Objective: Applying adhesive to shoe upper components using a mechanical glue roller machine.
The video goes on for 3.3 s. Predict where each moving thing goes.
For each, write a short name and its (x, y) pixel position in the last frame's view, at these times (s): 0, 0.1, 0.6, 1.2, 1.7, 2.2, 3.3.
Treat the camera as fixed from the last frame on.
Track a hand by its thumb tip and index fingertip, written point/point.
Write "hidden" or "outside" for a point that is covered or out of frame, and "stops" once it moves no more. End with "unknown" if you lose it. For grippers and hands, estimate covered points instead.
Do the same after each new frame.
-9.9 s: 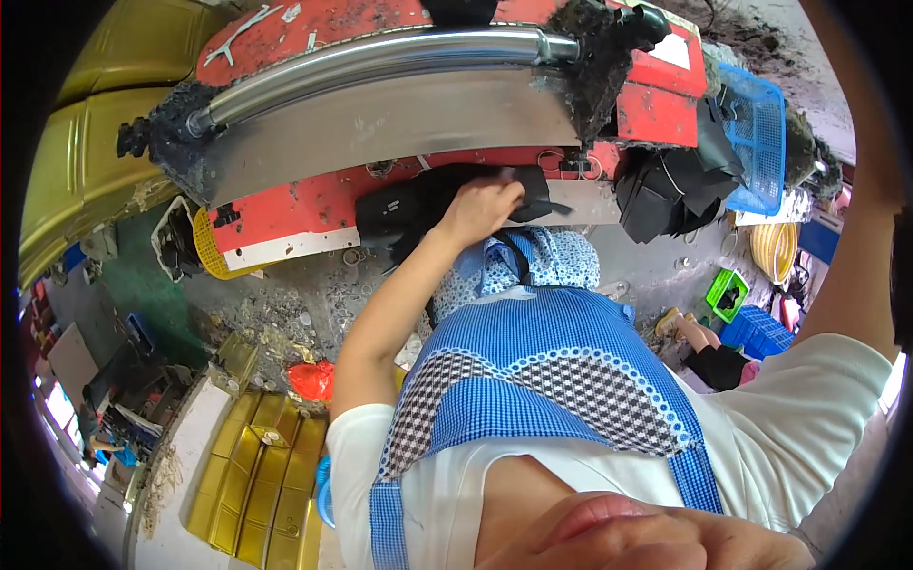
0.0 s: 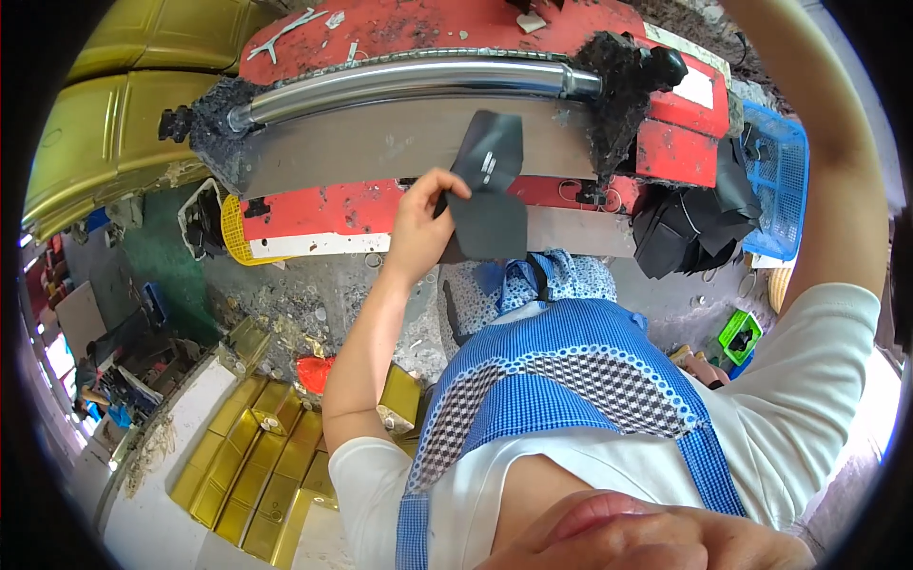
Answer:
black shoe upper piece: (488, 182) (472, 174) (429, 132) hidden hidden hidden hidden
black shoe upper piece: (455, 248) (455, 248) (469, 228) (482, 168) (455, 120) hidden hidden
stack of black shoe upper pieces: hidden hidden outside (462, 5) (450, 15) (471, 87) (453, 272)
left hand: (458, 206)/(461, 193) (462, 185)/(464, 168) (450, 260)/(441, 232) (467, 162)/(445, 139) (382, 147)/(340, 111) outside (458, 306)/(466, 270)
right hand: outside (498, 10)/(500, 8) outside outside outside (797, 141)/(813, 124) (481, 271)/(485, 243)

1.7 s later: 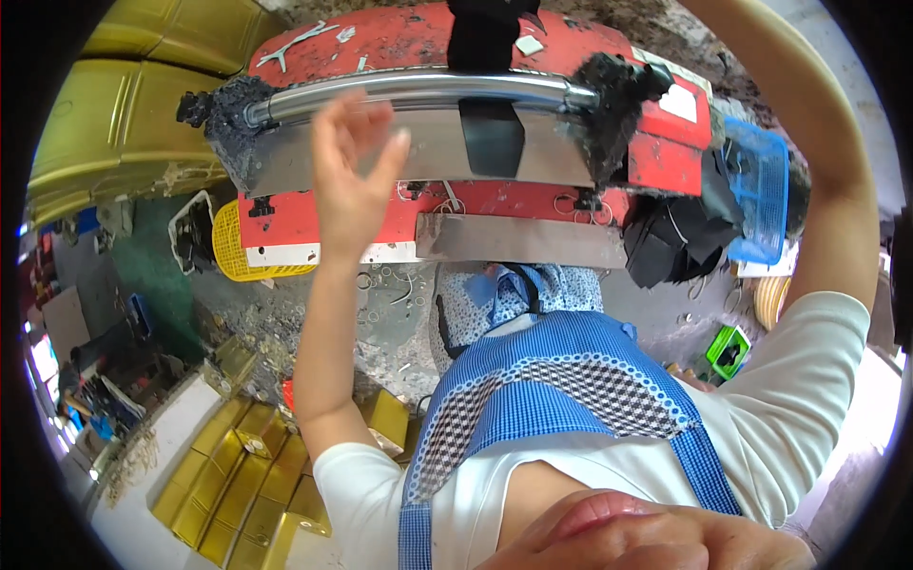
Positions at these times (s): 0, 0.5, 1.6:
stack of black shoe upper pieces: (494, 11) (537, 55) (469, 258)
left hand: (412, 125)/(376, 86) outside (471, 294)/(481, 258)
right hand: outside (796, 134)/(808, 122) (495, 260)/(501, 232)

